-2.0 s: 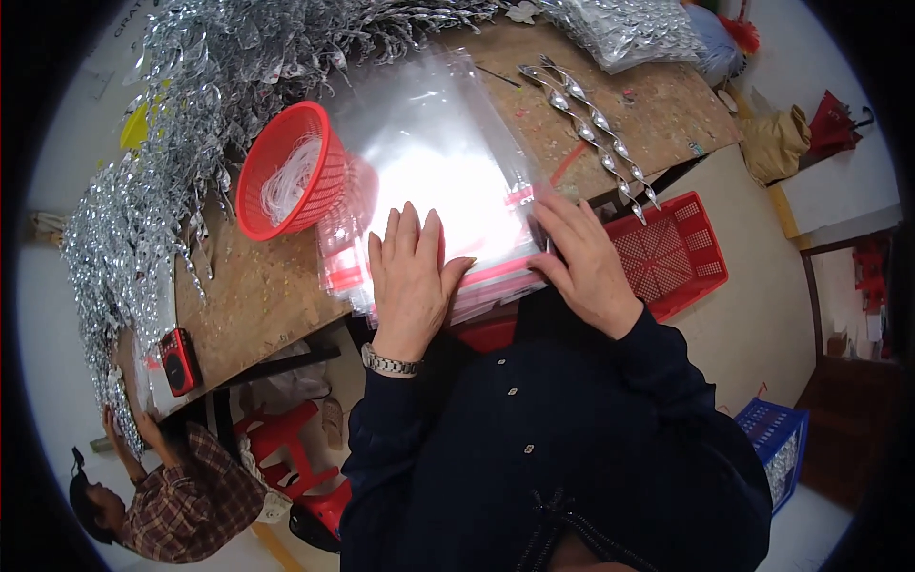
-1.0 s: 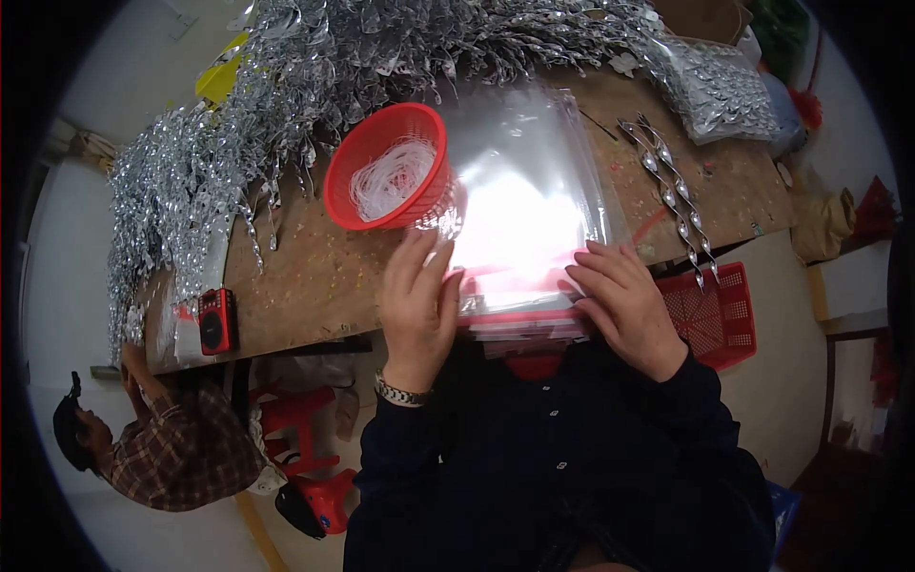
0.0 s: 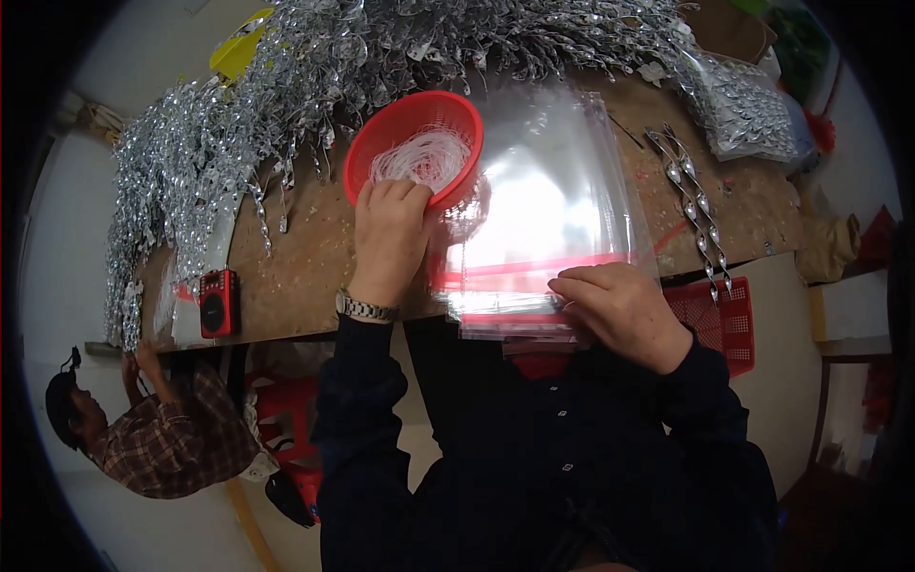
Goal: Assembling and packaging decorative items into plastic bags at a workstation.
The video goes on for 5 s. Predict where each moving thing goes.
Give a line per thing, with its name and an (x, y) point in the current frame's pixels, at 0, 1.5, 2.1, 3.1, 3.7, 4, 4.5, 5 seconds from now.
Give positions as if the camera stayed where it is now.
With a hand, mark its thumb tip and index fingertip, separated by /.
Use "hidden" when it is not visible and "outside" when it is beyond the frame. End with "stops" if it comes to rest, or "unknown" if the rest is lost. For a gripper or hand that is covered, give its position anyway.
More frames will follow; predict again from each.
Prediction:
red round plastic basket: (416, 153) (506, 191) stops
thin white string: hidden hidden (546, 214) (518, 216) (558, 227) (557, 216) (565, 238) (569, 247)
left hand: (430, 210)/(428, 194) (515, 219)/(510, 214) (502, 194)/(497, 198) (497, 184)/(504, 184) (550, 231)/(553, 206) (540, 229)/(544, 232) (551, 247)/(551, 242) (557, 257)/(559, 251)
right hand: (579, 308)/(564, 285) (587, 321)/(575, 297) (610, 249)/(599, 234) (540, 241)/(542, 230) (574, 228)/(577, 218) (592, 212)/(587, 198) (579, 236)/(564, 229) (588, 227)/(582, 232)

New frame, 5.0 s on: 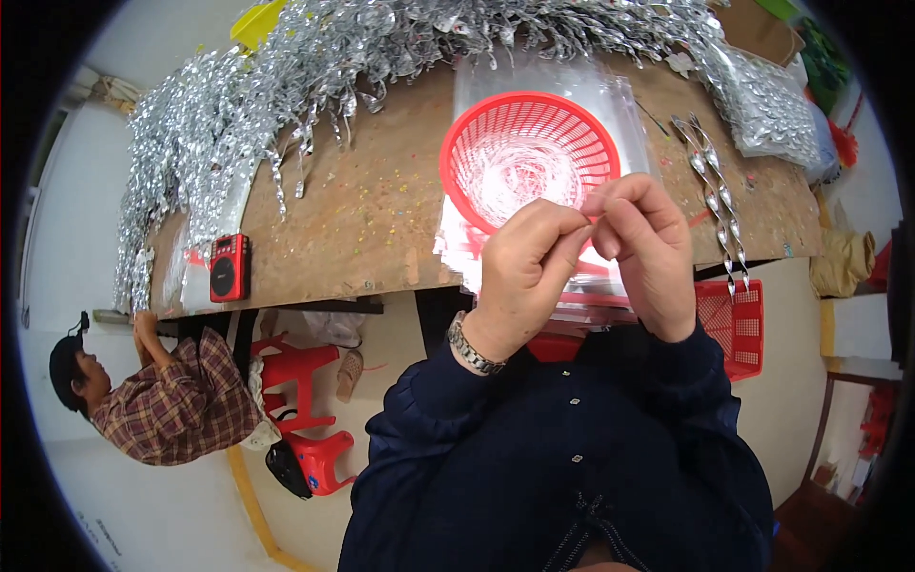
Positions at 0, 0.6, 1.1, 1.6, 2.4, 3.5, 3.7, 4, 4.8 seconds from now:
thin white string: (592, 222) (633, 225) (610, 248) (602, 253) (609, 264) (616, 284) (619, 279) (594, 310) (587, 305)
silver spiral ornament: hidden (310, 122) (318, 136) (373, 193) (372, 202) (387, 248) (418, 261) (506, 290) (540, 301)
left hand: (578, 232)/(581, 226) (317, 164)/(297, 154) (316, 183)/(308, 196) (350, 254)/(341, 257) (339, 267)/(355, 247) (389, 256)/(394, 243) (421, 269)/(422, 256) (505, 309)/(504, 287) (536, 330)/(536, 304)
right hand: (612, 203)/(605, 207) (651, 215)/(645, 224) (623, 236)/(622, 247) (615, 243)/(612, 251) (619, 257)/(615, 263) (627, 275)/(621, 282) (631, 273)/(625, 279) (609, 297)/(607, 296) (598, 302)/(599, 298)

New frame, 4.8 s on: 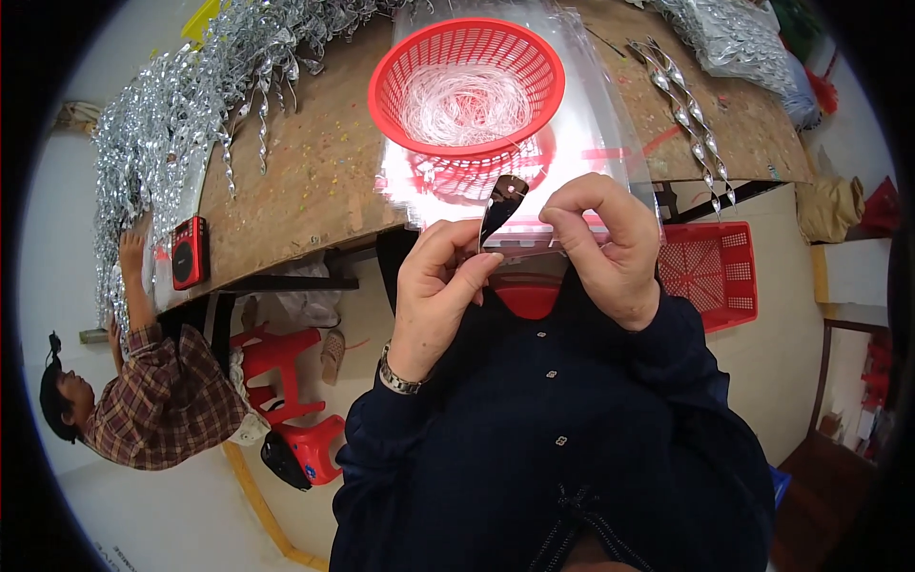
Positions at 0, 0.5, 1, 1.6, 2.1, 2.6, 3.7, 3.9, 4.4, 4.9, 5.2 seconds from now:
red round plastic basket: (466, 90) (466, 90) (466, 90) (466, 90) (466, 90) (466, 90) (466, 90) (466, 90) (461, 85) (536, 49) (534, 52)
thin white string: (542, 217) (538, 212) (536, 213) (540, 230) (536, 243) (534, 270) (583, 271) (542, 250) (518, 239) (528, 208) (530, 181)
silver spiral ornament: (490, 226) (493, 230) (501, 234) (516, 252) (514, 270) (528, 277) (342, 173) (358, 179) (378, 169) (396, 129) (397, 123)
left hand: (490, 259)/(487, 230) (495, 265)/(491, 235) (501, 268)/(497, 235) (506, 271)/(510, 240) (509, 244)/(523, 237) (516, 259)/(519, 264) (438, 175)/(440, 171) (469, 214)/(473, 202) (491, 221)/(493, 207) (507, 194)/(509, 181) (495, 173)/(493, 164)
right hand: (554, 212)/(554, 207) (553, 211)/(552, 208) (552, 211)/(550, 206) (547, 228)/(544, 225) (549, 244)/(544, 241) (553, 270)/(550, 264) (651, 280)/(640, 274) (621, 267)/(602, 247) (530, 138)/(518, 111) (583, 103)/(584, 85) (591, 147)/(582, 119)

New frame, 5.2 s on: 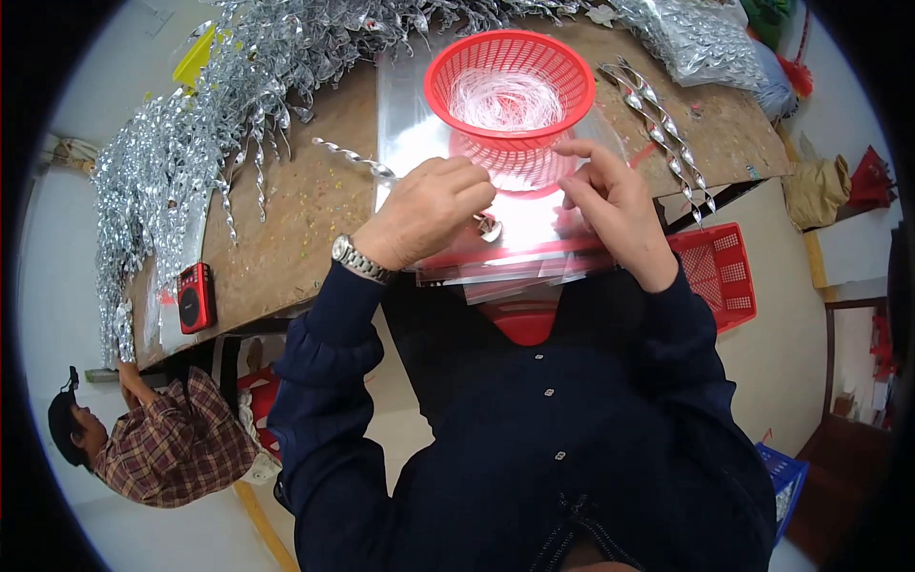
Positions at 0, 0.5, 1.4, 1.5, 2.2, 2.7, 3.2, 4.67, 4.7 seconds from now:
thin white string: (515, 217) (517, 247) (515, 238) (506, 241) (488, 253) stops
silver spiral ornament: (386, 173) (393, 198) (393, 210) stops
left hand: (481, 213)/(478, 205) (411, 208)/(422, 209) (397, 221)/(405, 222) (410, 225)/(417, 222) (468, 239)/(465, 202) (477, 245)/(479, 214) (474, 248)/(479, 221) (455, 248)/(481, 228) (462, 247)/(483, 230)
right hand: (568, 178)/(558, 152) (584, 227)/(565, 222) (571, 217)/(564, 217) (548, 219)/(541, 220) (501, 250)/(483, 235) (494, 256)/(490, 256) (505, 241)/(503, 244) (502, 253)/(498, 251) (502, 252)/(498, 250)

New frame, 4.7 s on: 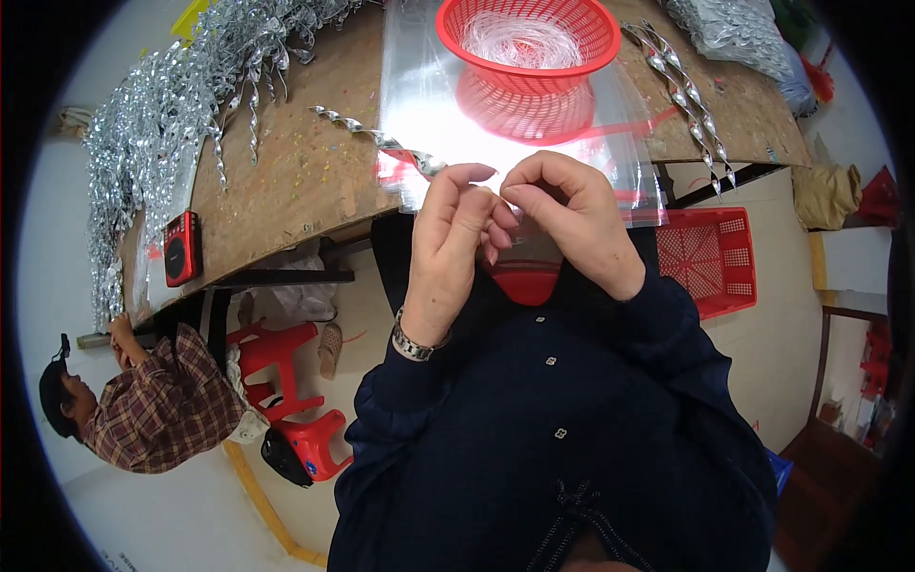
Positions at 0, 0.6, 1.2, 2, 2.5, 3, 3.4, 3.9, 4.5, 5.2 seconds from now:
thin white string: (496, 193) (509, 194) (510, 194) (508, 182) (508, 184) (503, 184) (509, 178) (509, 185) (516, 190) (518, 193)
left hand: (468, 185)/(491, 171) (500, 202)/(505, 202) (499, 204)/(506, 198) (493, 188)/(509, 178) (497, 191)/(511, 182) (492, 188)/(506, 191) (489, 189)/(505, 197) (498, 194)/(511, 200) stops
right hand: (512, 195)/(507, 193) (517, 183)/(511, 183) (524, 183)/(516, 181) (517, 174)/(509, 178) (516, 170)/(508, 178) (516, 177)/(505, 180) (533, 163)/(510, 160) (522, 176)/(503, 176) (525, 173)/(513, 176) (544, 160)/(522, 167)

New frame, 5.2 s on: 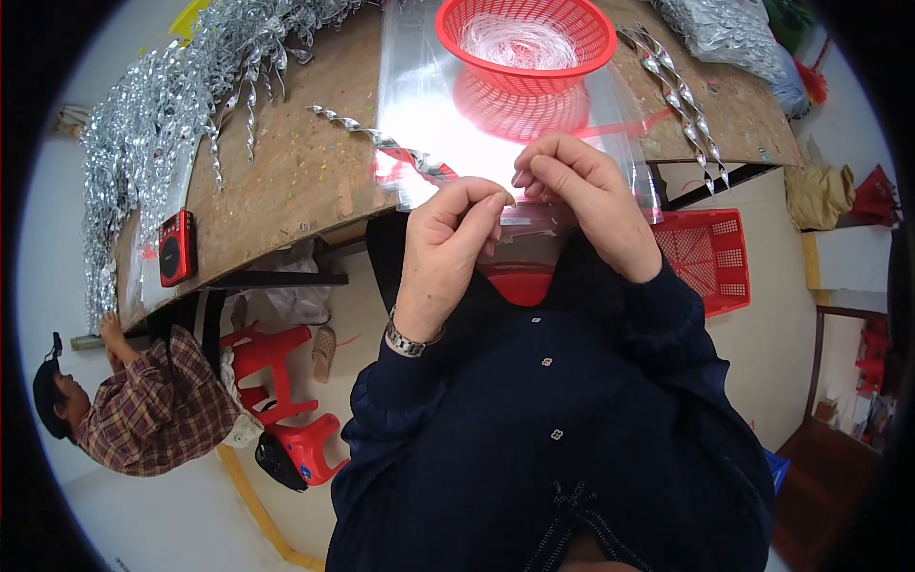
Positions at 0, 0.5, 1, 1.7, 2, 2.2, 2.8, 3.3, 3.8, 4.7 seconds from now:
right hand: (541, 158)/(520, 165) (528, 175)/(514, 177) (526, 175)/(518, 181) (530, 170)/(522, 179) (551, 155)/(519, 157) (543, 182)/(512, 160) (540, 189)/(536, 181) (543, 194)/(522, 175) (551, 184)/(548, 178) (553, 162)/(553, 166)

